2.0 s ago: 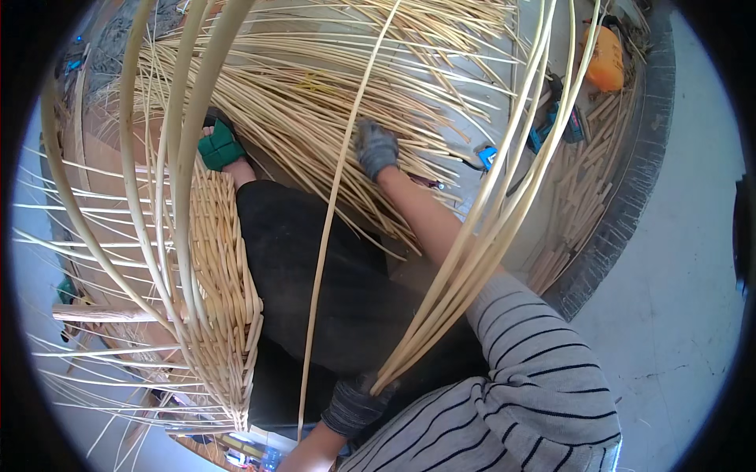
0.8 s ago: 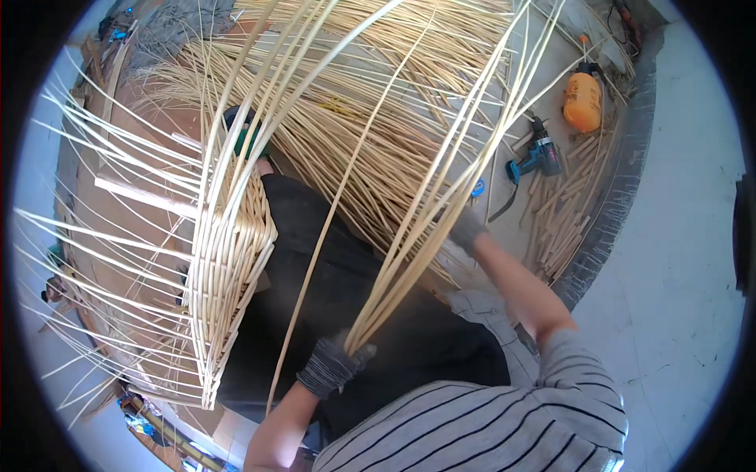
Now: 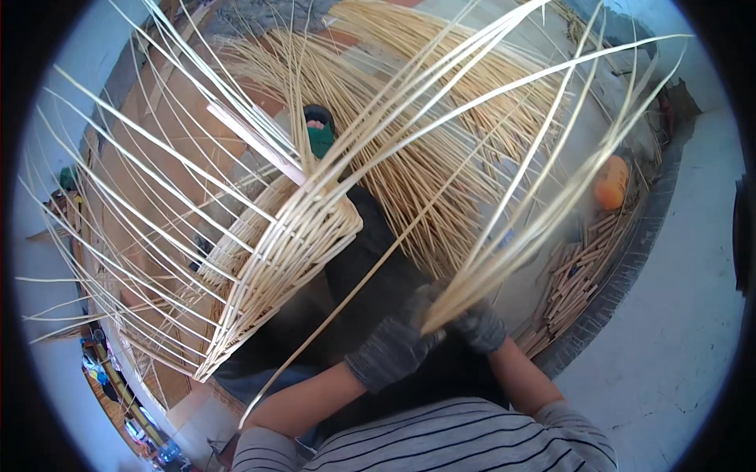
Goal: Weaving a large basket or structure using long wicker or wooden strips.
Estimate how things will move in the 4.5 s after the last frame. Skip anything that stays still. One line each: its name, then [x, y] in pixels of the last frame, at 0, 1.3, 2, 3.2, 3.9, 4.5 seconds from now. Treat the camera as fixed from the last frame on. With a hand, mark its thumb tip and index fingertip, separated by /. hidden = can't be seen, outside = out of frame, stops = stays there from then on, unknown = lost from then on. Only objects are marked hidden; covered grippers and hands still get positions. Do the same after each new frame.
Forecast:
bundle of long wicker strips: [520, 242] [521, 241] [507, 249] [504, 237] [542, 288] [451, 334]
large pile of loose wicker strips: [396, 171] [394, 120] [417, 124] [412, 133] [422, 144] [422, 144]
left hand: [437, 334]/[428, 294] [426, 357]/[421, 330] [419, 357]/[410, 331] [421, 352]/[412, 331] [440, 376]/[447, 344] [253, 446]/[247, 441]
right hand: [455, 310]/[450, 286] [443, 187]/[450, 173] [459, 192]/[456, 189] [450, 205]/[451, 193] [589, 281]/[565, 228] [563, 217]/[552, 235]

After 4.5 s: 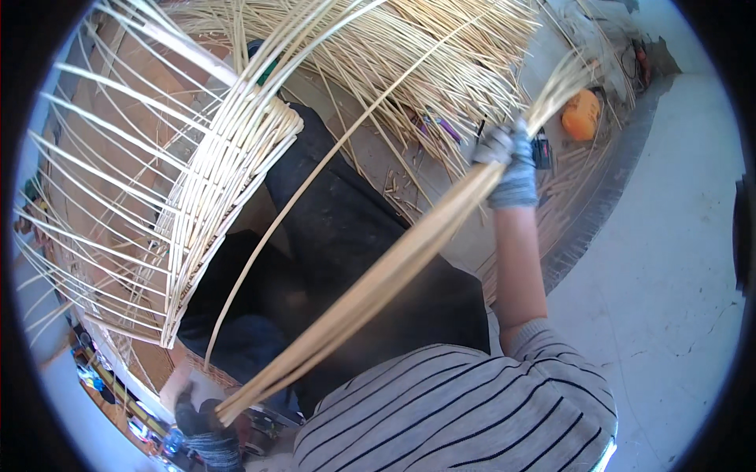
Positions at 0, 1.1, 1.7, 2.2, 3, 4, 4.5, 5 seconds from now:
bundle of long wicker strips: [413, 250] [262, 99] [288, 115] [285, 123] [291, 124] [300, 99] [302, 130] [301, 132]
single wicker strip: hidden hidden hidden hidden [418, 100] [286, 127] hidden hidden
left hand: [219, 407]/[212, 402] [275, 305]/[260, 309] [269, 303]/[255, 310] [269, 305]/[252, 309] [275, 301]/[267, 304] [305, 246]/[283, 218] [288, 247]/[278, 240] [291, 245]/[283, 241]
right hand: [530, 117]/[519, 136] [329, 133]/[313, 133] [458, 105]/[460, 100] [418, 138]/[423, 126] [444, 143]/[445, 134] [286, 316]/[286, 316] [431, 122]/[430, 123] [439, 123]/[439, 120]

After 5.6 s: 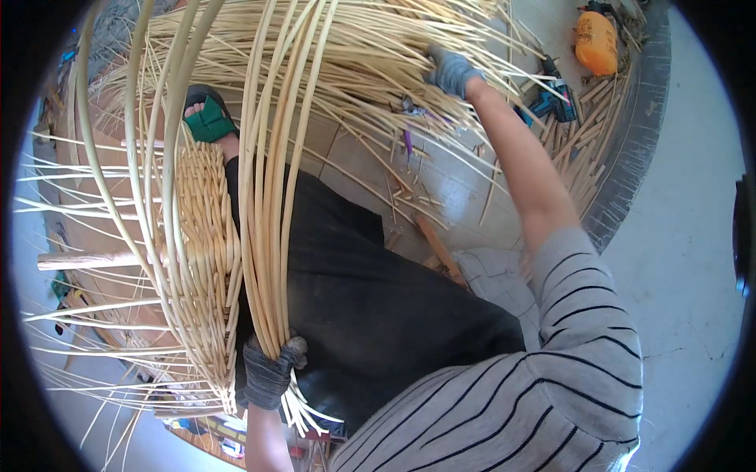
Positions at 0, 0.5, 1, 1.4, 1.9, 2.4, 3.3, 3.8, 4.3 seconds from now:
bundle of long wicker strips: [265, 212] [263, 204] [264, 206] [264, 212] [264, 218] [261, 211] [265, 193] [265, 202] [267, 222]
large pile of loose wicker strips: [343, 59] [347, 61] [347, 67] [343, 65] [347, 69] [343, 65] [343, 75] stops
single wicker strip: hidden hidden hidden hidden hidden hidden hidden [348, 131] [696, 147]
right hand: [420, 78]/[421, 59] [487, 113]/[480, 114] [485, 92]/[485, 86] [438, 91]/[440, 91] [514, 149]/[516, 140] [363, 115]/[363, 116] [460, 108]/[461, 106] [409, 180]/[415, 173] [648, 245]/[640, 250]

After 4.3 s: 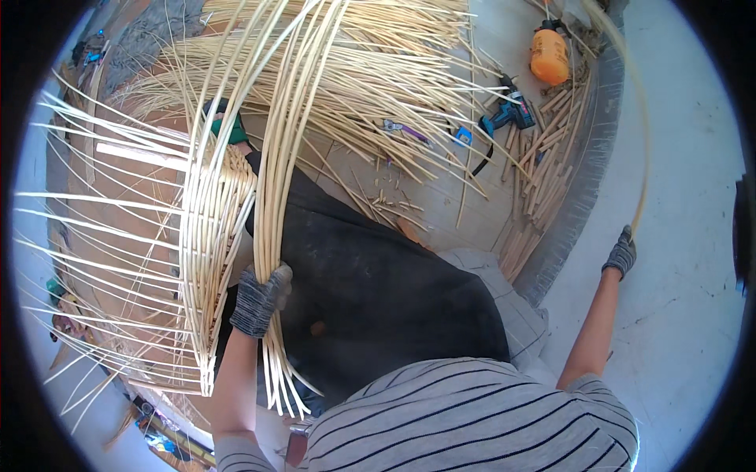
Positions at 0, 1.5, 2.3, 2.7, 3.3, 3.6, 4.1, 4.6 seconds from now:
bundle of long wicker strips: [275, 177] [268, 157] [265, 150] [262, 155] [265, 151] stops
left hand: [287, 269]/[283, 273] [282, 279]/[267, 271] [285, 273]/[262, 259] [285, 271]/[261, 260] unknown
right hand: [618, 222]/[613, 230] [410, 86]/[405, 82] [434, 155]/[443, 134] [462, 141]/[465, 131] [444, 182]/[443, 164] [430, 116]/[424, 104] [392, 134]/[393, 133] [412, 87]/[409, 81]

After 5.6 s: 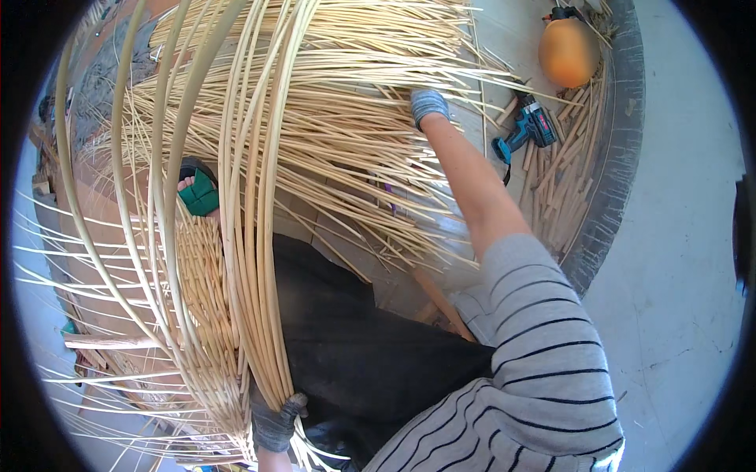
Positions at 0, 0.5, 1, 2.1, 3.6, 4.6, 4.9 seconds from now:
bundle of long wicker strips: [249, 242] [249, 238] [250, 248] [255, 282] [217, 324] [255, 250] [254, 249]
large pile of loose wicker strips: [313, 136] [312, 129] [315, 136] [322, 155] stops
single wicker strip: hidden hidden hidden [373, 156] [373, 279] hidden hidden
single wicker strip: hidden hidden hidden hidden hidden [441, 93] [406, 68]
left hand: [306, 396]/[278, 372] [306, 396]/[275, 368] [306, 393]/[282, 373] [303, 392]/[285, 373] [286, 410]/[275, 391] [305, 388]/[286, 373] [307, 388]/[286, 372]
right hand: [416, 101]/[414, 99] [416, 118]/[423, 112] [414, 194]/[408, 191] [432, 196]/[427, 185] [342, 399]/[339, 389] [544, 160]/[550, 148] [477, 87]/[479, 84]

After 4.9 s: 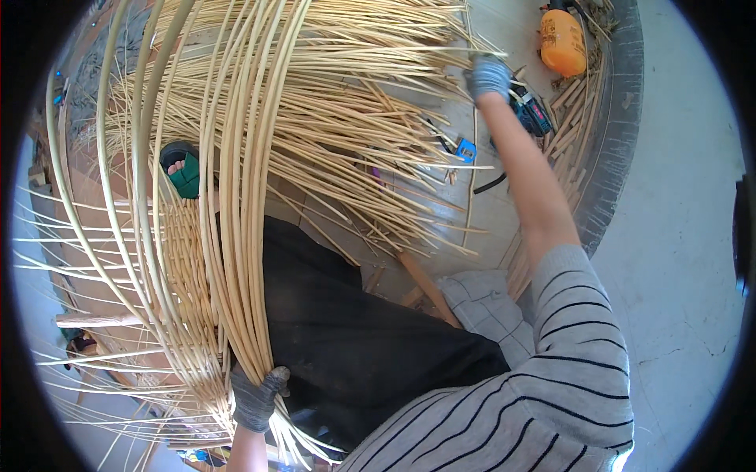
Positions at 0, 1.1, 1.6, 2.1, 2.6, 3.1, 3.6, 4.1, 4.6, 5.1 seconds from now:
bundle of long wicker strips: [237, 230] [243, 271] [356, 412] [337, 458] [333, 443] [346, 423] stops
single wicker strip: [396, 53] [623, 107] outside outside [312, 449] [307, 434] [302, 446] outside [219, 418] [206, 412]
left hand: [286, 369]/[268, 353] [289, 374]/[277, 368] [328, 431]/[322, 424] [305, 447]/[291, 435] [280, 452]/[275, 455] [316, 444]/[304, 440] [292, 463]/[287, 454] [269, 441]/[259, 441] [240, 434]/[232, 426] [229, 425]/[232, 413]
right hand: [467, 73]/[469, 69] [572, 178]/[559, 181] outside [316, 457]/[312, 457] [335, 443]/[321, 439] [315, 432]/[304, 425] [350, 439]/[324, 441] outside/[257, 464] [207, 406]/[214, 395] [216, 406]/[217, 396]

